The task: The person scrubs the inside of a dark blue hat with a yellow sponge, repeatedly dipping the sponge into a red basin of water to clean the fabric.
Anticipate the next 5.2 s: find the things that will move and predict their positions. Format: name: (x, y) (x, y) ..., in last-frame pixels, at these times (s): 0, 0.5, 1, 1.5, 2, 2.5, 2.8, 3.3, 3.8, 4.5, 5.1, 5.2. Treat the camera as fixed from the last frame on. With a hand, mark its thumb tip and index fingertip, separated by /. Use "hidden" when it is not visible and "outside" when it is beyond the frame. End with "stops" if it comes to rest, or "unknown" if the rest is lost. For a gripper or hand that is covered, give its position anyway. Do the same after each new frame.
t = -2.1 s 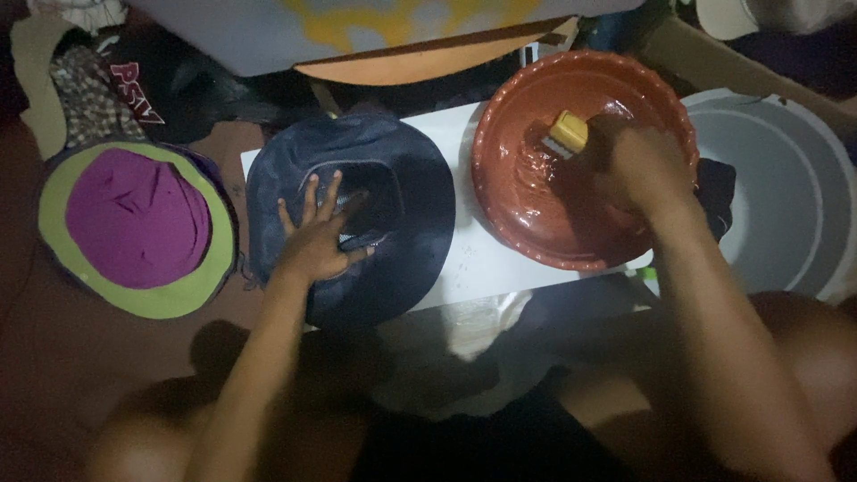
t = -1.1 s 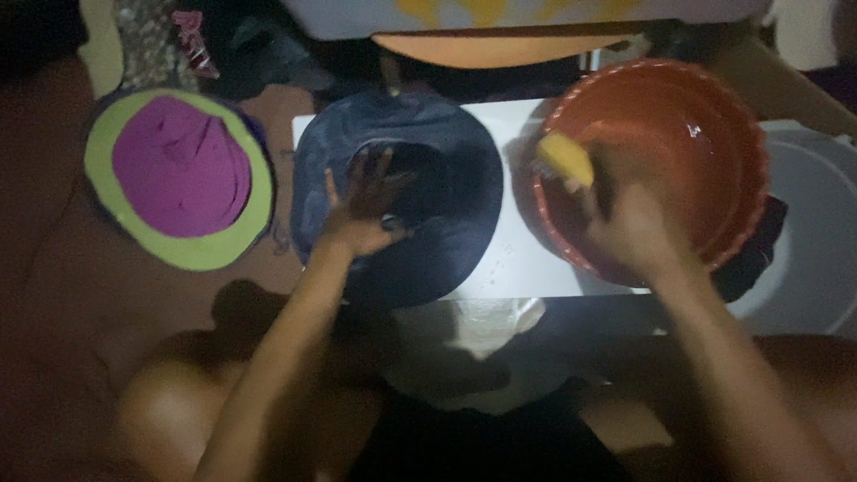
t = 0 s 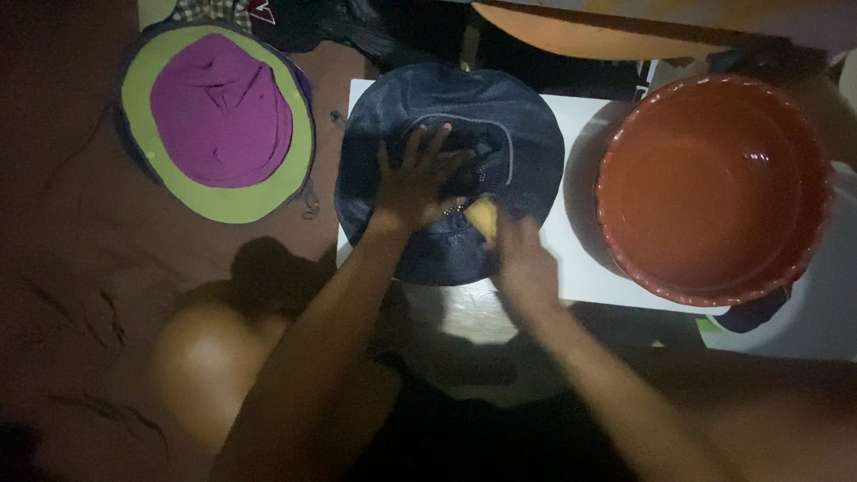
yellow scrub brush: (483, 220) (479, 230) (482, 238) (478, 257) (476, 262) (481, 254) (529, 214) (518, 209) (511, 213) (451, 278) (480, 252) (516, 223)
left hand: (462, 200)/(468, 155) (465, 201)/(467, 154) (466, 203)/(468, 155) (466, 202)/(472, 153) (473, 206)/(472, 155) (477, 213)/(468, 157) (475, 207)/(460, 151) (472, 206)/(461, 153) (472, 199)/(459, 150) (469, 195)/(457, 150) (470, 190)/(451, 146) (469, 187)/(450, 147)
right hand: (490, 248)/(500, 216) (483, 255)/(496, 228) (486, 262)/(497, 234) (491, 281)/(492, 245) (488, 288)/(491, 256) (494, 279)/(493, 250) (531, 235)/(544, 204) (519, 229)/(534, 202) (513, 233)/(528, 205) (466, 296)/(467, 273) (496, 279)/(497, 244) (517, 249)/(531, 213)

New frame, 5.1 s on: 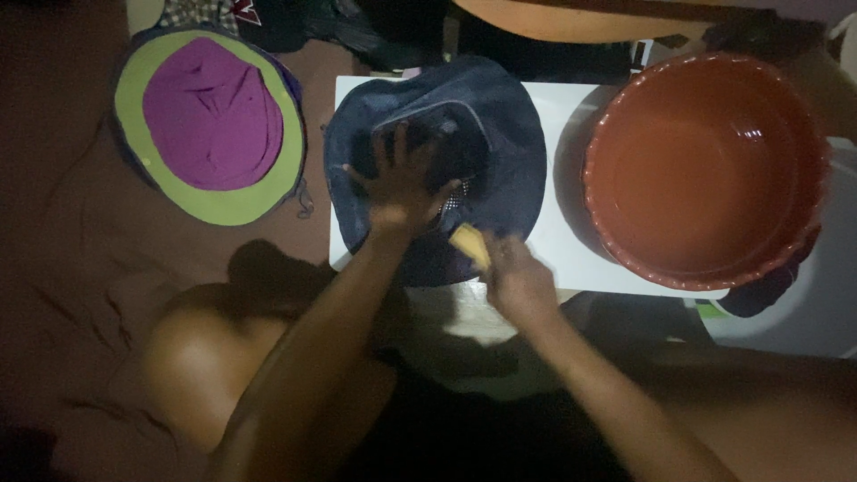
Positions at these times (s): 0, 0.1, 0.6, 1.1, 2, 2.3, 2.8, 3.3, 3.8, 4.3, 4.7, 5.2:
yellow scrub brush: (470, 245) (505, 214) (504, 216) (503, 217) (491, 198) (422, 273) (433, 274) (431, 279) (433, 264) (510, 188) (445, 249) (504, 197)
left hand: (457, 184)/(437, 140) (457, 180)/(436, 142) (457, 181)/(431, 144) (453, 181)/(432, 140) (453, 179)/(431, 140) (456, 181)/(433, 141) (454, 185)/(432, 143) (452, 181)/(431, 138) (453, 182)/(432, 138) (430, 238)/(431, 146) (431, 231)/(434, 146) (438, 220)/(433, 145)
right hand: (487, 272)/(487, 237) (506, 240)/(520, 204) (509, 239)/(520, 208) (506, 242)/(521, 207) (496, 218)/(506, 190) (444, 301)/(440, 270) (453, 285)/(463, 274) (448, 292)/(452, 269) (452, 282)/(463, 272) (506, 209)/(526, 179) (455, 266)/(456, 233) (502, 218)/(518, 189)

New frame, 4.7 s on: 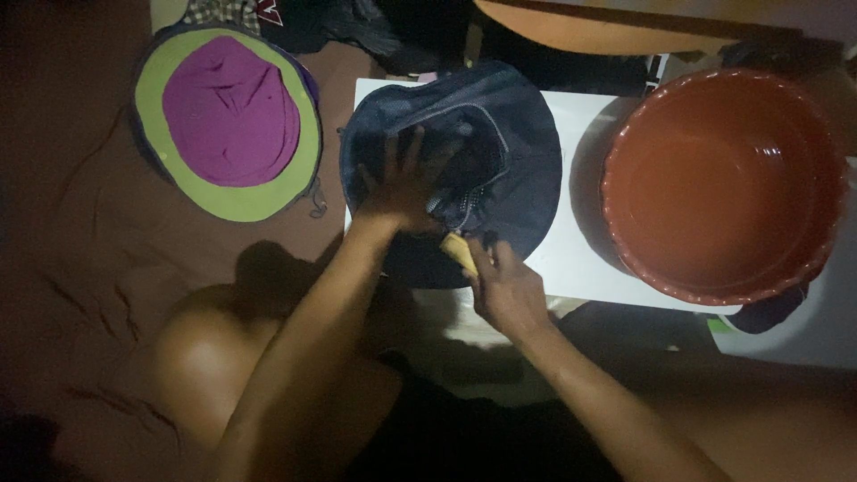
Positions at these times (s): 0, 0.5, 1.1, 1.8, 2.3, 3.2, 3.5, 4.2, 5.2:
yellow scrub brush: (459, 253) (521, 203) (525, 202) (511, 210) (524, 198) (505, 211) (512, 209) (473, 259) (732, 146)
left hand: (444, 233)/(452, 149) (452, 223)/(450, 148) (473, 241)/(490, 163) (469, 207)/(473, 167) (462, 224)/(478, 161) (467, 225)/(474, 163) (467, 229)/(472, 167) (463, 220)/(471, 160) (460, 233)/(471, 168)
right hand: (469, 270)/(470, 237) (518, 224)/(536, 195) (522, 222)/(540, 195) (516, 235)/(528, 202) (523, 220)/(541, 189) (501, 234)/(520, 198) (510, 229)/(528, 201) (482, 280)/(483, 246) (720, 171)/(734, 142)

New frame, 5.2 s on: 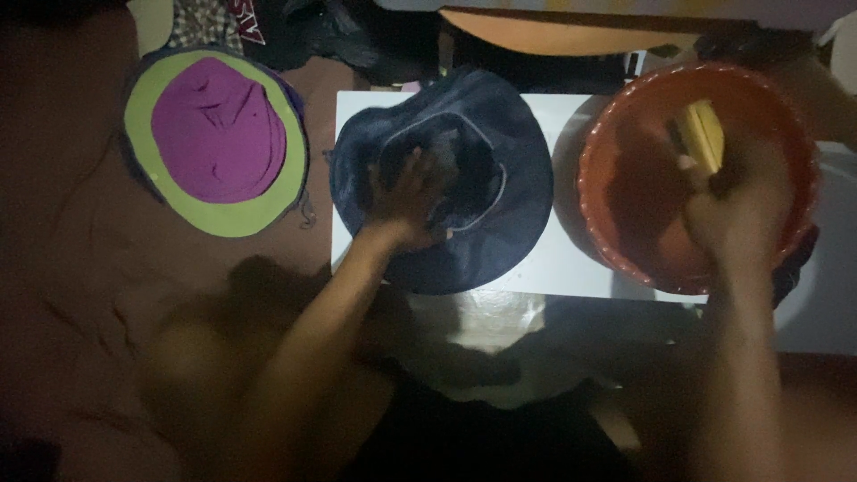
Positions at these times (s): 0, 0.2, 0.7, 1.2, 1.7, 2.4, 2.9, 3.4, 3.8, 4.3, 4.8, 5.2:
dark blue bucket hat: (442, 181) (440, 186) (440, 187) (441, 185) (439, 184) (437, 188) (438, 191) (453, 180) (457, 182) (436, 197) (429, 194) (426, 191)
yellow scrub brush: (700, 137) (698, 149) (655, 161) (753, 128) (703, 148) (506, 229) (499, 238) (513, 230) (514, 230) (507, 227) (502, 218) (504, 211)
left hand: (446, 236)/(454, 172) (448, 245)/(452, 178) (448, 244)/(453, 181) (448, 240)/(452, 179) (441, 232)/(454, 178) (457, 231)/(446, 177) (467, 236)/(445, 176) (469, 233)/(438, 167) (469, 240)/(444, 171) (450, 248)/(417, 184) (467, 232)/(468, 181) (461, 222)/(461, 180)
right hand: (691, 161)/(703, 133) (695, 179)/(710, 170) (663, 186)/(675, 157) (736, 149)/(780, 113) (688, 158)/(727, 122) (516, 252)/(511, 215) (510, 257)/(512, 230) (519, 247)/(526, 215) (520, 249)/(531, 220) (512, 248)/(521, 214) (508, 237)/(512, 208) (510, 232)/(516, 203)

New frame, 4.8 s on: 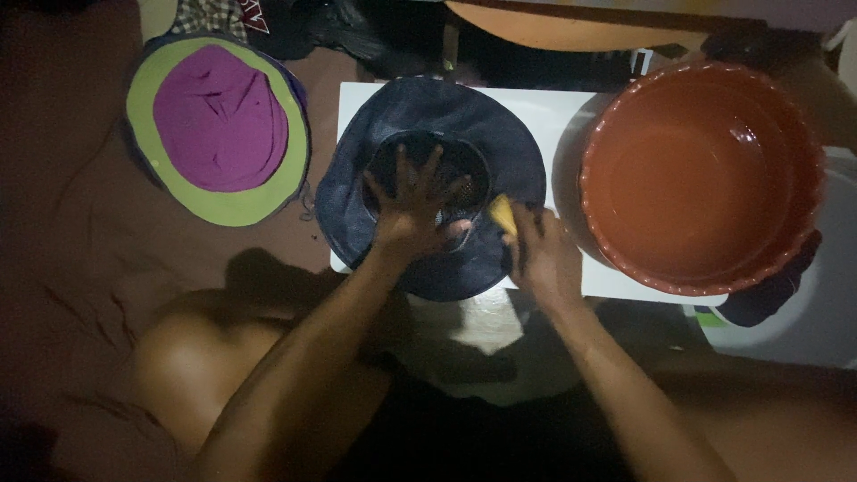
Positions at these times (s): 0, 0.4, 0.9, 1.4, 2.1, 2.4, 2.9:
yellow scrub brush: (503, 214) (506, 208) (487, 226) (458, 255) (501, 210) (432, 280) (437, 280)
left hand: (468, 228)/(471, 176) (462, 217)/(464, 176) (457, 233)/(465, 175) (455, 219)/(464, 173) stops
right hand: (509, 234)/(515, 204) (511, 228)/(518, 200) (495, 249)/(500, 221) (475, 278)/(470, 256) (506, 221)/(513, 198) (450, 287)/(453, 283) (453, 283)/(463, 287)

